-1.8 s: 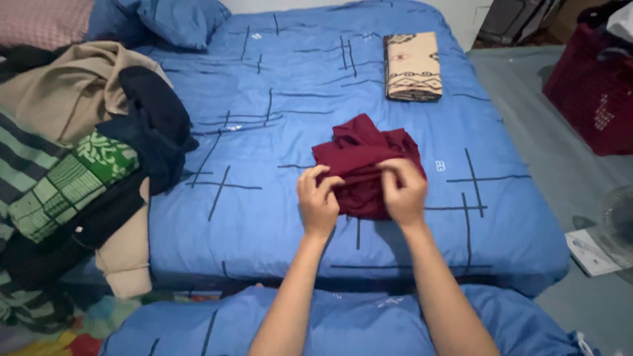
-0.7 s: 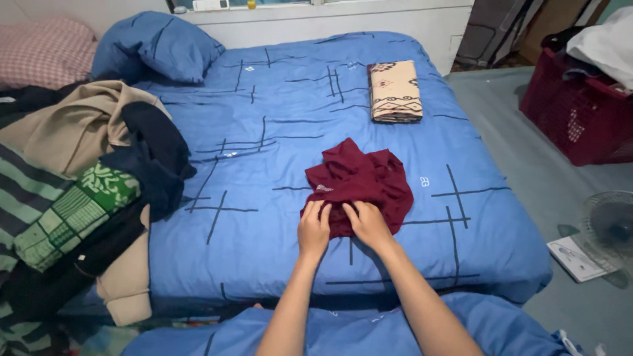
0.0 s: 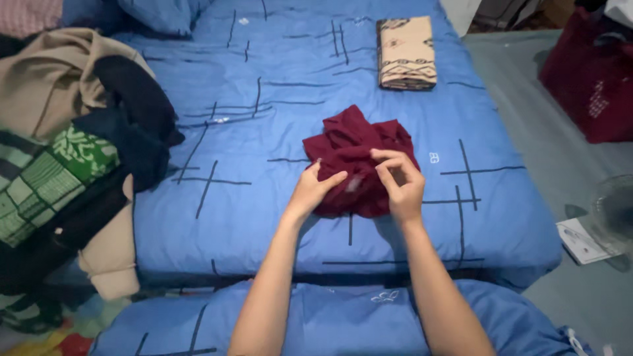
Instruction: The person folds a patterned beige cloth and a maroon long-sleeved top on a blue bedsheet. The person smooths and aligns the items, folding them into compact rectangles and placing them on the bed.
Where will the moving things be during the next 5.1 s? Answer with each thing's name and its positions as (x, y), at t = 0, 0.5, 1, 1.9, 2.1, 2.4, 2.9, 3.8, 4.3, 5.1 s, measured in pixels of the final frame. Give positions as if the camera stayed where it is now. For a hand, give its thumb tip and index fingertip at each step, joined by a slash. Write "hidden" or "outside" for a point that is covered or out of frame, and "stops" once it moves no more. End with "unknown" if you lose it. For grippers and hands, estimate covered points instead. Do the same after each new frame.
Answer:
maroon top with patterned trim: (358, 160) (359, 156) (357, 163) (345, 159) (341, 163) (345, 156) (347, 168) (355, 168) (350, 166) (338, 159)
blue bolster pillow: (341, 326) (341, 326) (341, 326) (341, 326) (341, 326) (341, 340) (335, 321) stops
left hand: (339, 171)/(341, 167) (320, 167)/(331, 167) (320, 164)/(326, 163) (260, 152)/(272, 151) (275, 238)/(269, 232) (307, 300)/(306, 298) (318, 250)/(315, 251) (355, 165)/(344, 147) (350, 184)/(344, 172) (235, 161)/(252, 162)
right hand: (383, 166)/(381, 170) (336, 191)/(343, 177) (387, 160)/(381, 163) (361, 173)/(371, 148) (359, 178)/(367, 149) (364, 164)/(372, 156) (372, 145)/(380, 136) (359, 179)/(370, 178) (352, 166)/(353, 153) (408, 131)/(413, 135)

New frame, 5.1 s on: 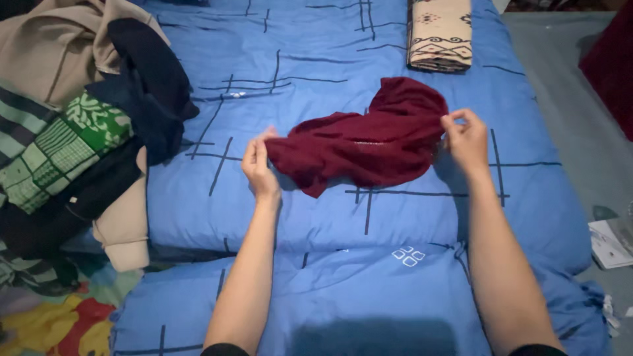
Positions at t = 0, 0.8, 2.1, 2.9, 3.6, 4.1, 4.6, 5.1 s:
maroon top with patterned trim: (366, 143) (378, 153) (352, 149) (340, 147) (359, 142) (352, 142) (352, 145) (355, 154)
left hand: (258, 141)/(275, 143) (337, 168)/(332, 168) (279, 150)/(281, 135) (260, 156)/(257, 148) (282, 143)/(307, 142) (289, 159)/(285, 138) (286, 140)/(287, 140) (289, 148)/(285, 144)
right hand: (444, 116)/(449, 122) (375, 212)/(374, 205) (393, 190)/(404, 118) (472, 121)/(467, 130) (486, 116)/(472, 125) (389, 154)/(388, 143) (400, 152)/(399, 148) (436, 140)/(432, 128)

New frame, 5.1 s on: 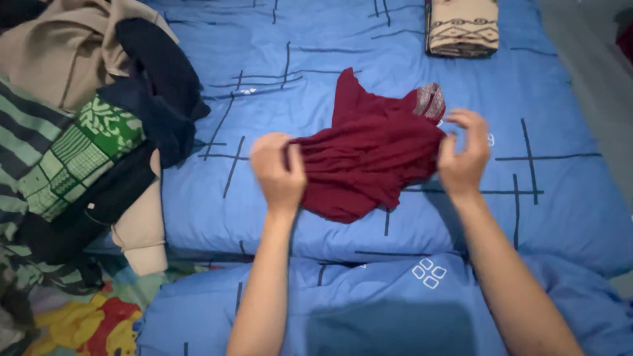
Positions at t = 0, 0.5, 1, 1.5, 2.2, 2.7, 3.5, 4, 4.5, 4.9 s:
maroon top with patterned trim: (364, 150) (357, 155) (361, 163) (358, 162) (370, 164) (366, 150) (409, 139) (402, 166) stops
left hand: (295, 146)/(290, 143) (277, 147)/(277, 144) (312, 156)/(305, 141) (322, 167)/(325, 184) (299, 157)/(302, 161) (258, 156)/(246, 155) (305, 153)/(315, 144) (329, 145)/(329, 135) (396, 195)/(396, 158) (398, 202)/(390, 199)
right hand: (450, 134)/(446, 121) (449, 129)/(450, 132) (409, 144)/(411, 124) (361, 203)/(364, 196) (467, 120)/(457, 128) (491, 120)/(492, 125) (584, 116)/(579, 118) (467, 135)/(467, 131) (425, 167)/(438, 138) (439, 156)/(445, 147)

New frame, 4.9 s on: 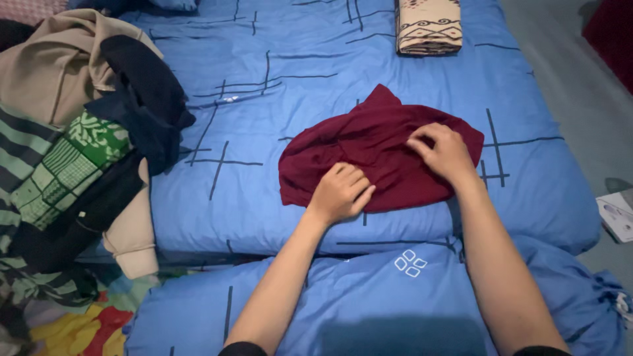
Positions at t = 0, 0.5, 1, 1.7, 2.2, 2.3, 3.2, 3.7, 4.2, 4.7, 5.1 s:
maroon top with patterned trim: (379, 156) (376, 155) (372, 166) (355, 179) (359, 199) (357, 178) (331, 105) (322, 114) (323, 122) (358, 157) outside
left hand: (372, 189)/(365, 188) (372, 187)/(362, 192) (323, 160)/(329, 150) (220, 225)/(251, 200) (252, 126)/(259, 118) (247, 96)/(251, 82) (243, 185)/(239, 156) (217, 198)/(218, 191) (199, 206)/(214, 182) (268, 145)/(280, 143) (130, 18)/(128, 5)
right hand: (409, 145)/(414, 136) (411, 135)/(410, 130) (391, 171)/(396, 152) (453, 201)/(459, 156) (465, 164)/(457, 167) (460, 129)/(456, 131) (491, 125)/(491, 117) (485, 137)/(494, 144) (482, 145)/(471, 148) (455, 123)/(446, 133) outside/(550, 4)

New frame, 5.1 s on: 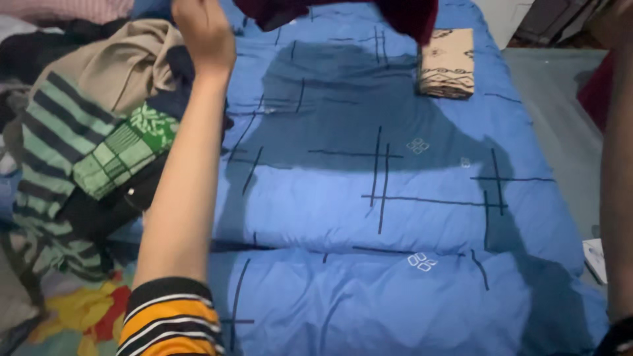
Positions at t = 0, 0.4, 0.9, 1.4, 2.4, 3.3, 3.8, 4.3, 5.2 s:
maroon top with patterned trim: (346, 8) (350, 106) (356, 155) (351, 155) (347, 165) (402, 182) (338, 17) (368, 143) (371, 172)
left hand: (211, 3)/outside (233, 168)/(240, 164) (214, 209)/(224, 215) (262, 138)/(254, 148) (228, 146)/(250, 148) (265, 88)/(269, 97) outside (272, 165)/(268, 178) (291, 138)/(284, 120)
right hand: (569, 50)/(560, 53) (480, 162)/(481, 159) (516, 240)/(516, 246) (424, 142)/(433, 151) (484, 151)/(466, 158) (546, 89)/(534, 97) (577, 9)/(572, 17) (450, 174)/(465, 187) (434, 131)/(447, 107)

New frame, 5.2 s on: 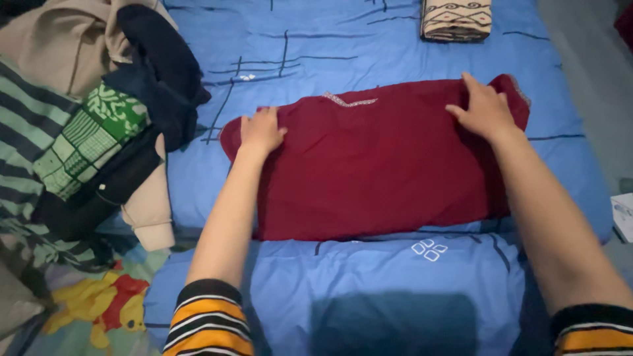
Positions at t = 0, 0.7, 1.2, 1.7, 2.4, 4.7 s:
maroon top with patterned trim: (376, 160) (375, 177) (374, 173) outside (354, 90) (370, 127)
left hand: (285, 128)/(275, 109) (268, 214)/(269, 195) (280, 178)/(278, 180) outside (250, 140)/(253, 142) (229, 161)/(226, 161)
right hand: (448, 108)/(464, 76) (545, 239)/(518, 225) (482, 234)/(480, 234) outside (506, 149)/(507, 146) (496, 119)/(501, 114)

